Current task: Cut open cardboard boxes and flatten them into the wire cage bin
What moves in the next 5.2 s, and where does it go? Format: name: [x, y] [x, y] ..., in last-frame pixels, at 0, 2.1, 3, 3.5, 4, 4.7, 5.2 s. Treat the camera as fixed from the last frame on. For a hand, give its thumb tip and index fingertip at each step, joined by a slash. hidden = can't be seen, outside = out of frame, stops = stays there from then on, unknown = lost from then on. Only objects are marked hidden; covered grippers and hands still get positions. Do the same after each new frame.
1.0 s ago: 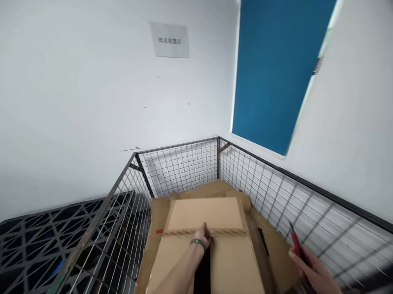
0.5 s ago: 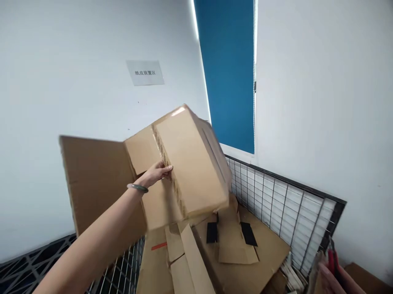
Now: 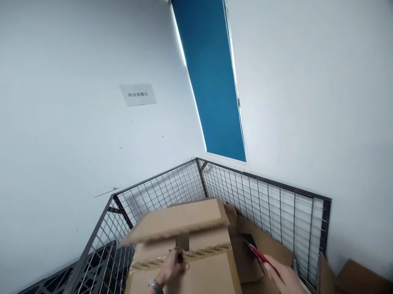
red utility knife: hidden hidden [192, 227] [203, 224] [195, 187] [227, 257] [251, 218]
cardboard box with patterned tape: [181, 249] [195, 264] [205, 258] [213, 255] [209, 263] [222, 269] [215, 252]
left hand: [186, 266]/[183, 261] [201, 283]/[193, 275] outside/[206, 289] outside unknown

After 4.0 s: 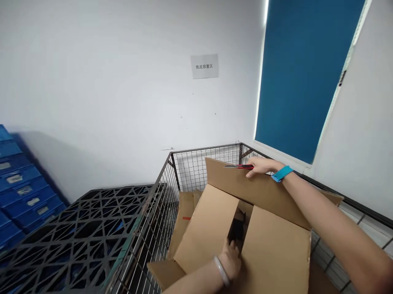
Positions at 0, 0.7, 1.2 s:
red utility knife: [243, 167] [256, 238] [297, 222]
cardboard box with patterned tape: [243, 233] [253, 244] [248, 228]
right hand: [247, 174]/[254, 173] [261, 240]/[268, 243] [318, 231]/[301, 219]

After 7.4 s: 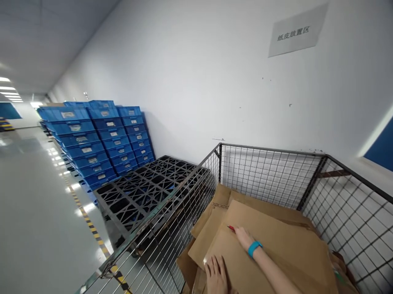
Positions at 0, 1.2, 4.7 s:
red utility knife: hidden [235, 238] outside
cardboard box with patterned tape: [264, 249] [250, 245] [258, 241]
left hand: [233, 290]/[221, 256] outside/[222, 269] [266, 244]/[263, 245]

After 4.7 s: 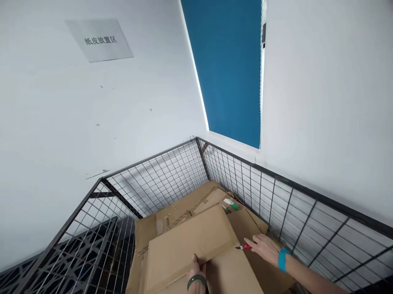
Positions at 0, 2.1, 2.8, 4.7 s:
red utility knife: [244, 247] [274, 259] [290, 238] [247, 209]
cardboard box with clear tape: [196, 257] [174, 232] [200, 248] [195, 258]
left hand: [195, 248]/[195, 250] [199, 259]/[191, 242] outside/[209, 280] [223, 261]/[221, 259]
right hand: [254, 246]/[246, 240] [290, 282]/[270, 263] [295, 232]/[312, 243] [274, 223]/[256, 196]

